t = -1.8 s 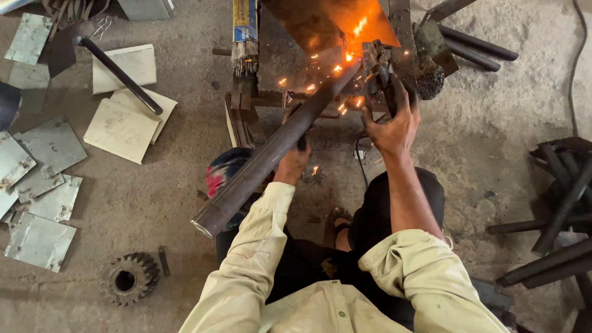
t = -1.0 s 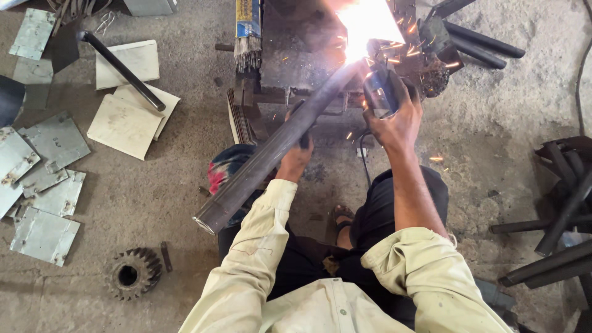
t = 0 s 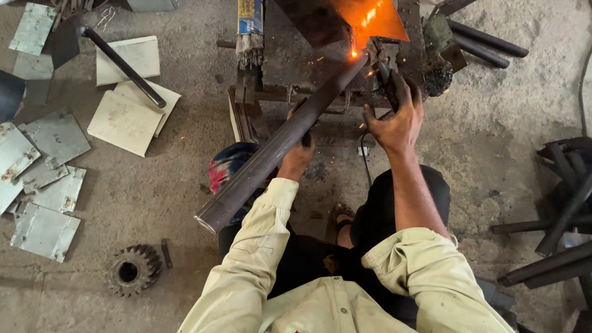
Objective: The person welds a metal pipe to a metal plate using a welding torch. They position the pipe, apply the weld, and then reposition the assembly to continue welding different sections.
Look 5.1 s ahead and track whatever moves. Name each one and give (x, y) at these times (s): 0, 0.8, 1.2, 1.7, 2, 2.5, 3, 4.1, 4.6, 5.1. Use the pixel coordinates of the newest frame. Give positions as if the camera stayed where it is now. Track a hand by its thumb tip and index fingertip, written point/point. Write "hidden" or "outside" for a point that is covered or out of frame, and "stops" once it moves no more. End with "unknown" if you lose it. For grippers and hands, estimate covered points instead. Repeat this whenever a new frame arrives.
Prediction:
metal pipe with attached curved steel plate: (283, 138) (283, 138) (283, 138) (284, 140) (282, 139) (282, 138) (282, 137) (280, 137) (279, 139) (280, 117)
welding electrode holder: (388, 83) (382, 85) (394, 82) (386, 82) (378, 84) (377, 82) (379, 80) (379, 86) (385, 91) (390, 96)
left hand: (313, 129)/(300, 107) (313, 126)/(300, 106) (312, 125)/(300, 106) (314, 124)/(300, 105) (314, 121)/(301, 102) (314, 121)/(302, 101) (316, 119)/(302, 99) (312, 122)/(307, 107) (311, 121)/(303, 109) (313, 108)/(295, 88)
right hand: (368, 107)/(396, 72) (367, 110)/(392, 71) (372, 106)/(404, 76) (372, 103)/(393, 71) (368, 105)/(391, 70) (370, 104)/(388, 71) (370, 108)/(389, 72) (367, 106)/(388, 71) (367, 108)/(392, 78) (364, 111)/(399, 93)

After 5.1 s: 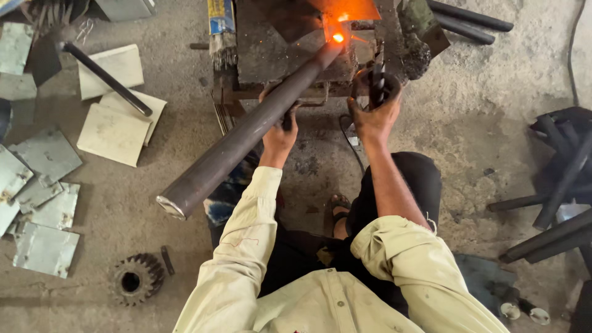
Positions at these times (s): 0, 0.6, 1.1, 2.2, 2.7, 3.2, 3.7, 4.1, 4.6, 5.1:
metal pipe with attached curved steel plate: (264, 116) outside (253, 4) outside outside outside (286, 2) (308, 10) (313, 19) (313, 18)
welding electrode holder: (376, 81) (370, 84) (360, 95) (344, 106) (345, 108) (341, 109) (339, 111) (337, 113) stops
left hand: (297, 103)/(275, 85) (325, 39)/(301, 21) (327, 46)/(309, 37) (332, 48)/(313, 35) (333, 48)/(314, 34) (334, 45)/(315, 37) (336, 43)/(317, 30) (333, 33)/(305, 0) (328, 32)/(303, 4) (326, 29)/outside
right hand: (352, 100)/(386, 77) (344, 103)/(376, 86) (340, 105)/(371, 87) (328, 116)/(358, 98) (333, 109)/(351, 98) (322, 120)/(357, 103) (323, 122)/(353, 105) stops

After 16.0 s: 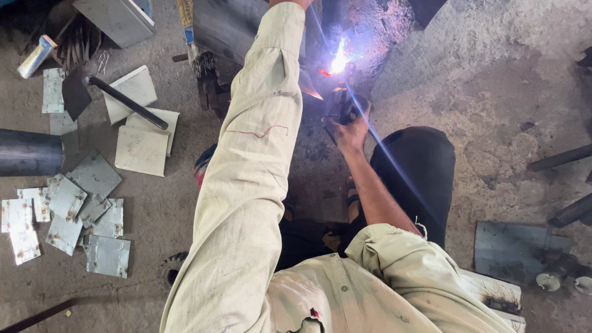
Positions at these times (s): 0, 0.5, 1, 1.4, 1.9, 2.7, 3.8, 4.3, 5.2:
metal pipe with attached curved steel plate: hidden hidden (323, 12) outside (291, 113) (282, 124) (283, 129) (288, 128) (288, 132)
welding electrode holder: (343, 105) (348, 104) (383, 99) (387, 102) (344, 106) (277, 26) (270, 23) (266, 25) (274, 36)
right hand: (326, 120)/(351, 99) (333, 119)/(353, 102) (386, 107)/(380, 96) (392, 107)/(391, 95) (337, 131)/(359, 96) (273, 53)/(281, 12) (274, 56)/(273, 10) (272, 58)/(270, 11) (262, 46)/(263, 17)

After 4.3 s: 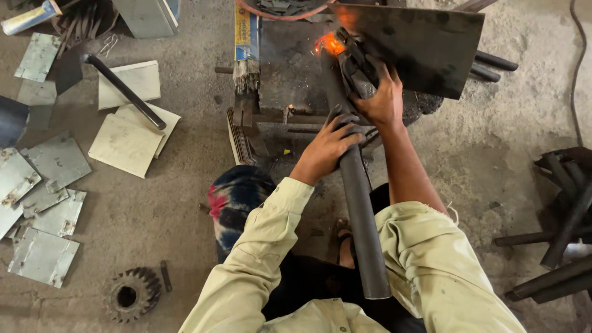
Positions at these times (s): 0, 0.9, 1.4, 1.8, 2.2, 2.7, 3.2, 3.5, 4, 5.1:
welding electrode holder: (359, 65) (367, 75) (366, 74) (363, 68) (363, 65) (363, 69) (362, 65) (366, 67) (362, 71) (361, 66)
right hand: (350, 92)/(368, 55) (352, 80)/(363, 58) (351, 80)/(362, 57) (352, 85)/(365, 57) (352, 86)/(368, 58) (350, 90)/(369, 61) (353, 91)/(367, 58) (355, 84)/(372, 56) (356, 95)/(370, 61) (351, 87)/(369, 59)

